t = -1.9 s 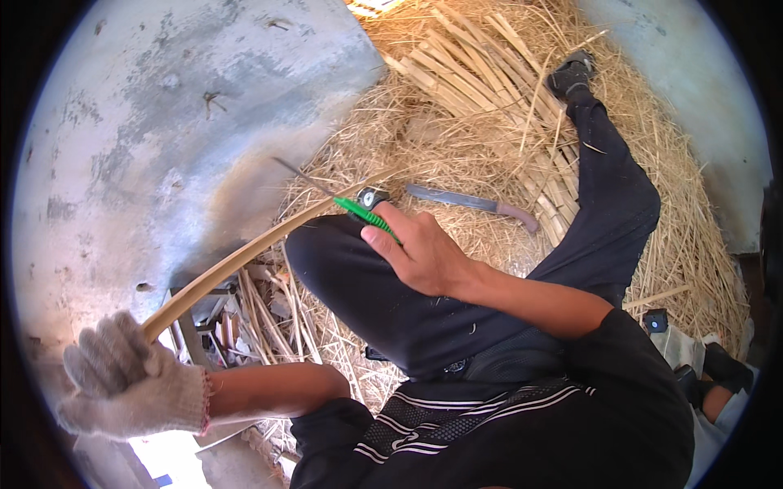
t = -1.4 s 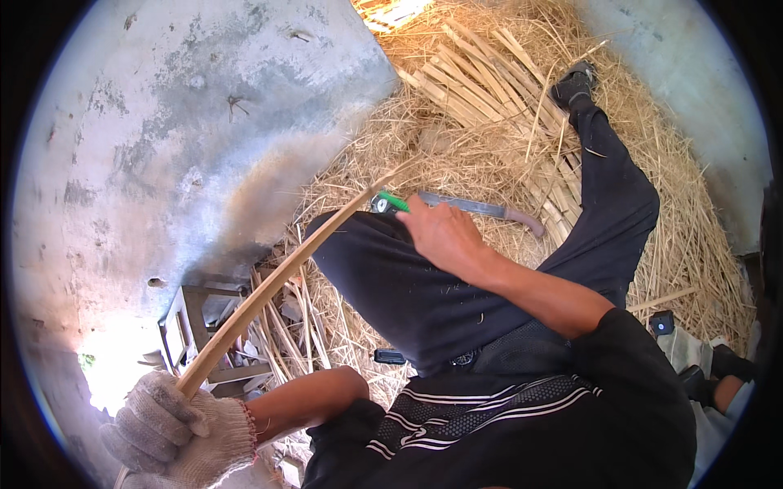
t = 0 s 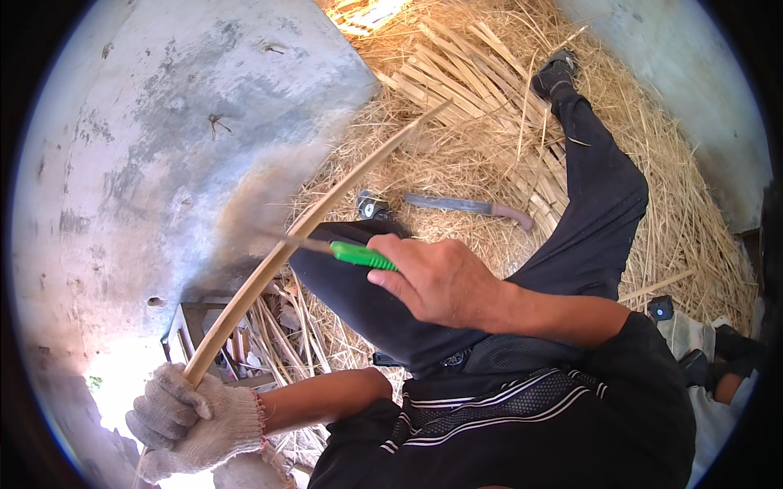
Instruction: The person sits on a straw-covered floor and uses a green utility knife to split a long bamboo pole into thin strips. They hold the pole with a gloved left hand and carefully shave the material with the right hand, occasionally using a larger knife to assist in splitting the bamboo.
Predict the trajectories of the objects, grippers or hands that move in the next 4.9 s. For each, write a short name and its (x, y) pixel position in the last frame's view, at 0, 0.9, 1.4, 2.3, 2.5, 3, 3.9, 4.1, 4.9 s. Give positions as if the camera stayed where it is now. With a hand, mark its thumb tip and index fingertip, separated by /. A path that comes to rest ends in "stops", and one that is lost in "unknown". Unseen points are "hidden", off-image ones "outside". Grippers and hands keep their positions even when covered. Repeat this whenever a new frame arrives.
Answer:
long bamboo strip: (281, 253) (355, 217) (389, 140) (356, 189) (352, 199) (424, 186) (342, 227) (344, 227) (362, 205)
green utility knife: (349, 253) (427, 161) (408, 100) (443, 168) (464, 235) (452, 190) (384, 234) (386, 226) (368, 225)
left hand: (142, 479)/(173, 441) (293, 413)/(326, 337) (387, 263)/(392, 227) (417, 281)/(412, 253) (423, 307)/(409, 262) (429, 318)/(419, 279) (236, 253)/(235, 260) (237, 248)/(251, 256) (244, 213)/(248, 226)
right hand: (379, 276)/(382, 248) (402, 166)/(408, 185) (396, 137)/(394, 119) (445, 181)/(436, 180) (459, 267)/(456, 237) (422, 218)/(426, 234) (398, 259)/(411, 246) (400, 251)/(416, 241) (383, 264)/(397, 245)

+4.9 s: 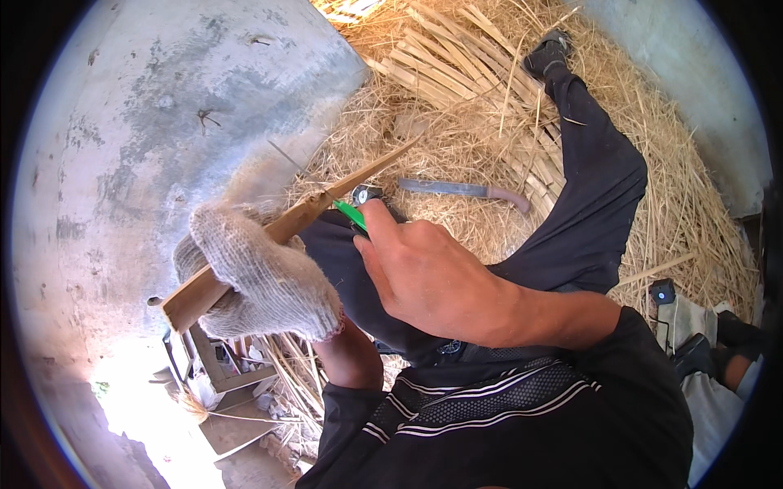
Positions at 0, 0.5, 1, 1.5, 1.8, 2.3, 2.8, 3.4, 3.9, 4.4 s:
long bamboo strip: (336, 191) (339, 222) (330, 200) (322, 197) (348, 178) (351, 174) (352, 181) (350, 182) (351, 174) (339, 195)
green utility knife: (347, 211) (435, 201) (353, 219) (409, 175) (357, 202) (368, 202) (358, 214) (360, 214) (365, 197) (363, 190)
left hand: (216, 207)/(224, 220) (220, 223)/(242, 233) (214, 223)/(233, 230) (212, 199)/(224, 210) (203, 186)/(223, 200) (210, 188)/(216, 199) (214, 192)/(225, 206) (215, 194)/(230, 204) (219, 178)/(222, 196) (216, 178)/(225, 190)
right hand: (365, 252)/(379, 231) (440, 202)/(448, 192) (365, 249)/(387, 239) (421, 195)/(431, 185) (369, 231)/(385, 221) (376, 229)/(393, 218) (381, 240)/(400, 228) (377, 244)/(394, 234) (376, 229)/(392, 218) (391, 213)/(399, 197)

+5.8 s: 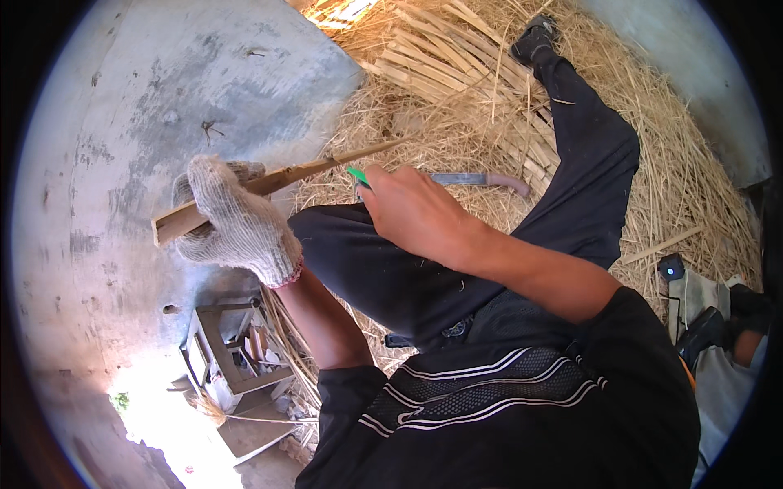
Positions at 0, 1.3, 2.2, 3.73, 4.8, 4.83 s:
long bamboo strip: (321, 165) (320, 168) (322, 155) (319, 157) (288, 168) (290, 167)
green utility knife: (357, 176) (341, 188) hidden (384, 167) (397, 142) (399, 142)
left hand: (204, 161)/(221, 168) (226, 165)/(240, 190) (216, 138)/(234, 156) (213, 149)/(236, 162) (89, 215)/(138, 207) (86, 220)/(134, 208)
right hand: (362, 192)/(378, 188) (360, 209)/(377, 201) (483, 189)/(485, 188) (404, 188)/(405, 177) (411, 157)/(414, 159) (412, 159)/(416, 161)

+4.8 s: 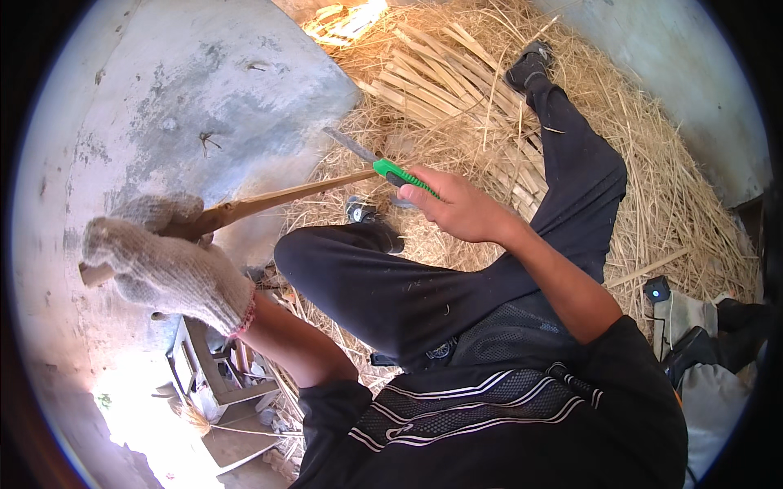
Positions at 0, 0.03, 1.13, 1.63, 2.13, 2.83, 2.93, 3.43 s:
long bamboo strip: (288, 196) (290, 194) (284, 249) (293, 234) (288, 238) (277, 223) (278, 220) (310, 215)
green utility knife: (391, 172) (393, 173) (358, 242) (366, 243) (372, 232) (379, 219) (375, 221) hidden
left hand: (93, 225)/(140, 220) (90, 230)/(136, 220) (97, 290)/(161, 277) (95, 258)/(144, 270) (102, 252)/(146, 264) (105, 255)/(159, 251) (110, 248)/(166, 243) (131, 257)/(190, 264)
right hand: (405, 189)/(407, 190) (405, 191)/(409, 191) (373, 265)/(380, 249) (384, 266)/(400, 256) (481, 222)/(485, 218) (394, 238)/(400, 225) (389, 239)/(396, 227) (467, 220)/(464, 208)

